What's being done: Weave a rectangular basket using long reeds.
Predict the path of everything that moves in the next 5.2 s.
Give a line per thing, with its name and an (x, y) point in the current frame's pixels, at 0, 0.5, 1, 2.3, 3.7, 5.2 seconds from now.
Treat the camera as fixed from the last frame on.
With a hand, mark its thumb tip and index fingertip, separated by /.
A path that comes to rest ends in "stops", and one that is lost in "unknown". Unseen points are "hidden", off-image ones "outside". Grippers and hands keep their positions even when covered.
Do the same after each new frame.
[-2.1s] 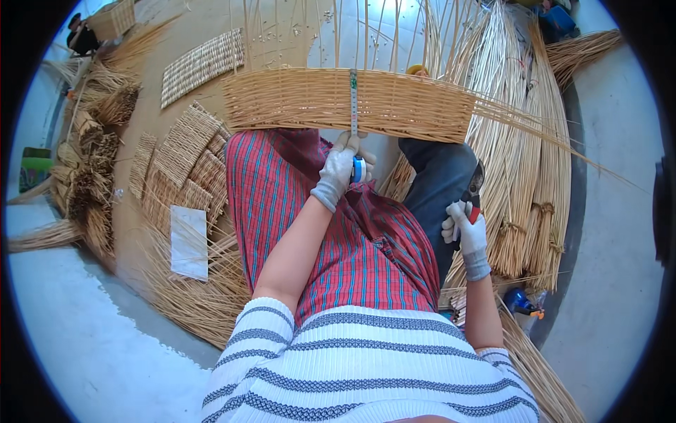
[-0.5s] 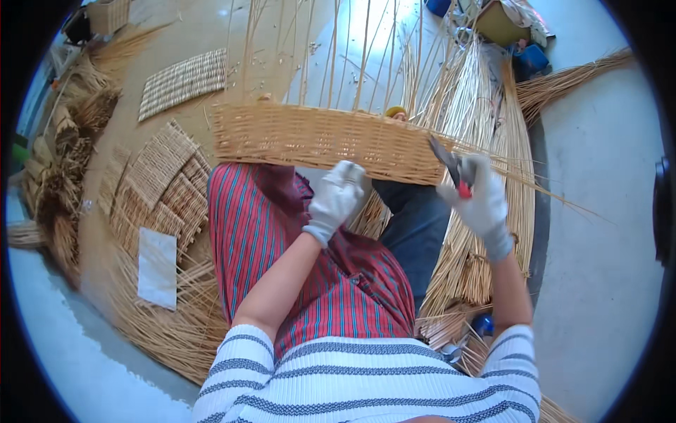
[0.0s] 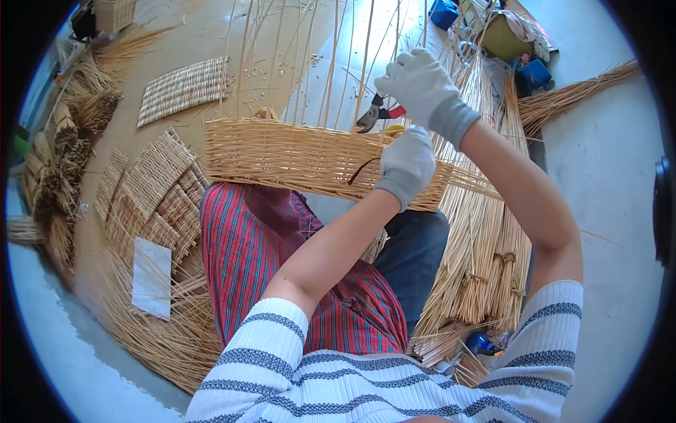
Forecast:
rectangular woven reed basket: (322, 159) (331, 163) (349, 165) (352, 167) (335, 163) (329, 163)
blue and white tape measure: hidden hidden hidden (410, 178) (381, 253) (311, 240)
red-handled pruning shears: (378, 113) (440, 171) hidden (458, 259) stops
left hand: (419, 156)/(418, 151) (398, 205)/(389, 206) (394, 218)/(392, 213) (423, 174)/(430, 159) (385, 214)/(390, 222) (311, 207)/(319, 211)
right hand: (407, 94)/(393, 88) (448, 189)/(458, 180) (462, 240)/(475, 235) (467, 183)/(464, 169) (435, 157)/(431, 150) (448, 155)/(452, 144)

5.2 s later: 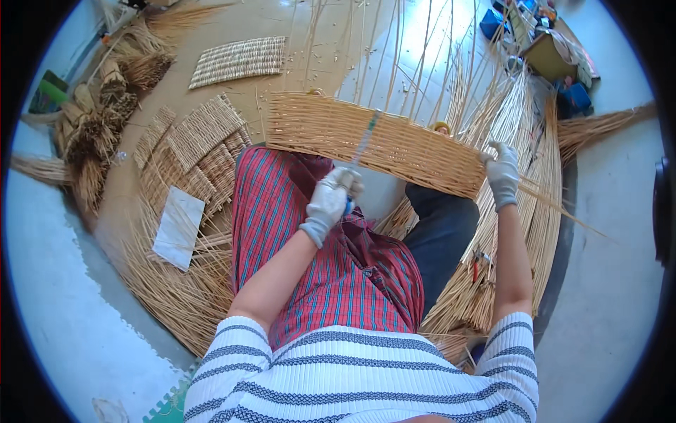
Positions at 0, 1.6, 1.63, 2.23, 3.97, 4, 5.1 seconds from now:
blue and white tape measure: (348, 205) (334, 189) (334, 189) (352, 186) (369, 194) (369, 193) (388, 203)
left hand: (353, 174)/(360, 179) (332, 162)/(341, 164) (333, 161)/(341, 164) (355, 166)/(364, 170) (375, 173)/(382, 177) (374, 173)/(382, 177) (393, 177)/(400, 182)
right hand: (484, 148)/(489, 140) (335, 92)/(333, 91) (334, 93)/(333, 91) (361, 97)/(362, 91) (384, 104)/(381, 101) (387, 104)/(382, 101) (408, 110)/(404, 101)

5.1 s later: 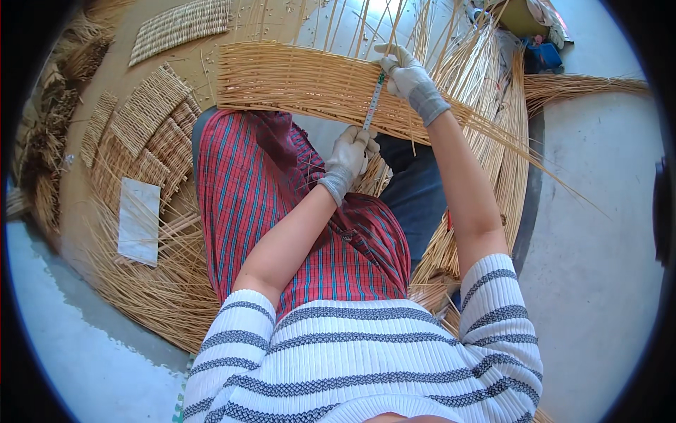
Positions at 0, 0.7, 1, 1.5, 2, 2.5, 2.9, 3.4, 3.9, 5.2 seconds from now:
rectangular woven reed basket: (338, 87) (356, 90) (356, 90) (356, 90) (356, 90) (328, 70) (300, 43) (308, 46) (365, 69) (362, 92)
blue and white tape measure: (361, 159) (353, 172) (371, 180) (390, 170) (400, 224) (420, 212) (350, 167) (408, 180) (454, 192) (452, 101)
left hand: (366, 131)/(373, 136) (362, 149)/(369, 148) (376, 165)/(382, 169) (383, 149)/(386, 152) (410, 140)/(409, 140) (455, 108)/(445, 79) outside (137, 27)/(169, 17) (241, 5)/(266, 6) (262, 22)/(289, 36)
right hand: (381, 58)/(376, 49) (302, 75)/(286, 37) (156, 279)/(116, 230) (399, 164)/(404, 144) (400, 195)/(384, 203) (433, 194)/(412, 189) (344, 160)/(350, 162) (430, 112)/(431, 117) (463, 177)/(459, 183) (464, 70)/(445, 79)

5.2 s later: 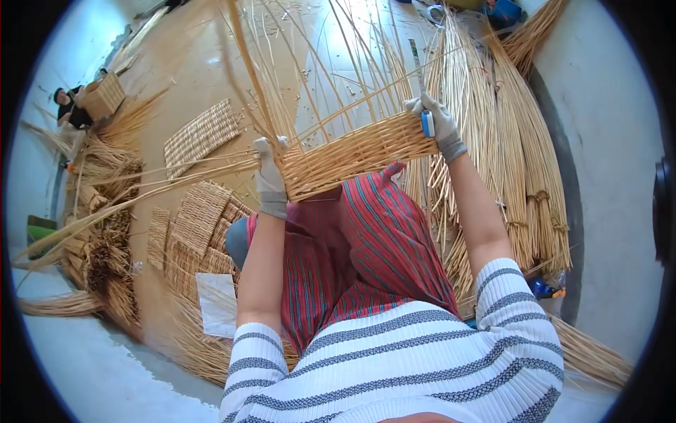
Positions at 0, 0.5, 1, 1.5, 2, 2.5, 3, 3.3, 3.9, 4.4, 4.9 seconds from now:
rectangular woven reed basket: (357, 153) (336, 157) (327, 141) (330, 172) (334, 183) stops
blue and white tape measure: (428, 124) (410, 135) (420, 118) (430, 196) (432, 275) (432, 275) (419, 268) (403, 271) (370, 276) (378, 243) (376, 234)
left hand: (257, 139)/(282, 138) (231, 158)/(251, 150) (291, 179)/(246, 166) (298, 216)/(258, 204) (329, 236)/(322, 204) (236, 245)/(212, 243) (238, 216)/(229, 208) (339, 248)/(335, 238) (260, 249)/(248, 239) (318, 247)/(328, 246) (308, 247)/(308, 251)
right hand: (423, 93)/(413, 109) (412, 103)/(399, 119) (429, 93)/(411, 100) (413, 282)/(410, 264) (390, 198)/(367, 154) (387, 199)/(370, 159) (417, 268)/(402, 254) (404, 265)/(404, 264) (358, 256)/(358, 275) (366, 258)/(361, 241) (370, 236)/(363, 228)

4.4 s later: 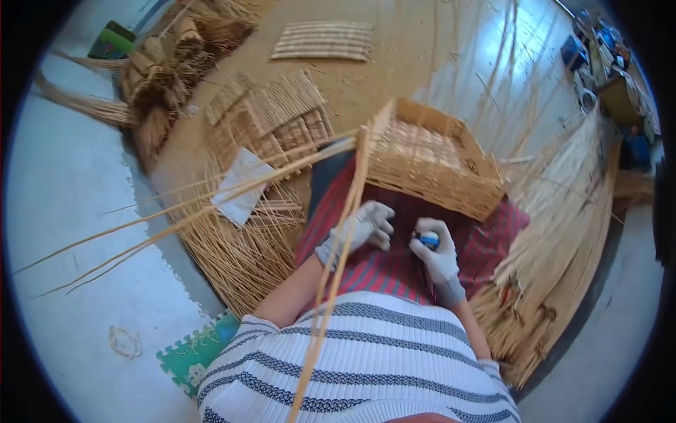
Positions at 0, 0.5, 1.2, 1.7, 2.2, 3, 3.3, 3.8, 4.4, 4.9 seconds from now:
blue and white tape measure: (428, 240) (434, 233) (474, 142) (522, 185) (531, 180) (441, 292) stops
left hand: (379, 204)/(386, 209) (372, 198)/(368, 201) (361, 116)/(365, 113) (361, 116)/(361, 112) (343, 127)/(349, 117) (342, 161)/(341, 163) (322, 176)/(329, 152) (325, 117)/(337, 116) (382, 154)/(371, 123) (377, 147)/(370, 130)
right hand: (408, 244)/(416, 227) (428, 230)/(426, 219) (465, 136)/(472, 138) (511, 181)/(515, 178) (526, 175)/(528, 170) (370, 236)/(365, 219) (300, 214)/(285, 189) (407, 175)/(425, 186) (450, 163)/(447, 161) (419, 133)/(417, 104)

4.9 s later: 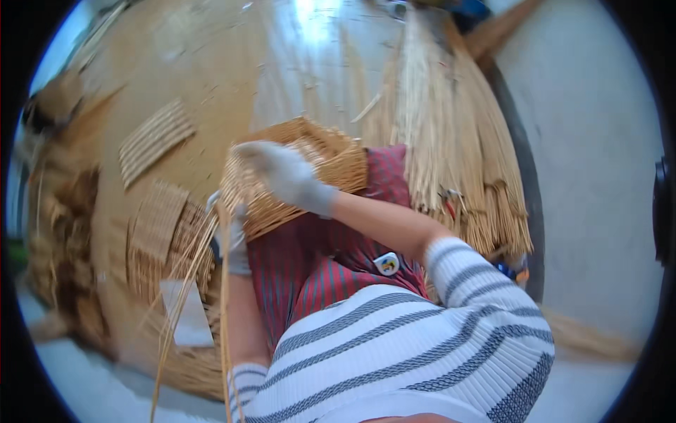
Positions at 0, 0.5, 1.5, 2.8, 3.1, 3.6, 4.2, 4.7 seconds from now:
rectangular woven reed basket: (296, 174) (298, 173) (283, 179) (278, 177) (284, 174) stops
left hand: (244, 206)/(230, 195) (232, 205)/(240, 203) (285, 161)/(260, 164) (291, 210)/(275, 196) (218, 225)/(225, 221) (214, 241)/(225, 235) (256, 183)/(258, 181) (272, 170)/(263, 164)
right hand: (261, 170)/(241, 150) (254, 154)/(258, 114) (333, 166)/(325, 161) (333, 166)/(317, 131) (273, 251)/(254, 241) (260, 190)/(247, 178) (277, 136)/(279, 100) (327, 153)/(326, 148)

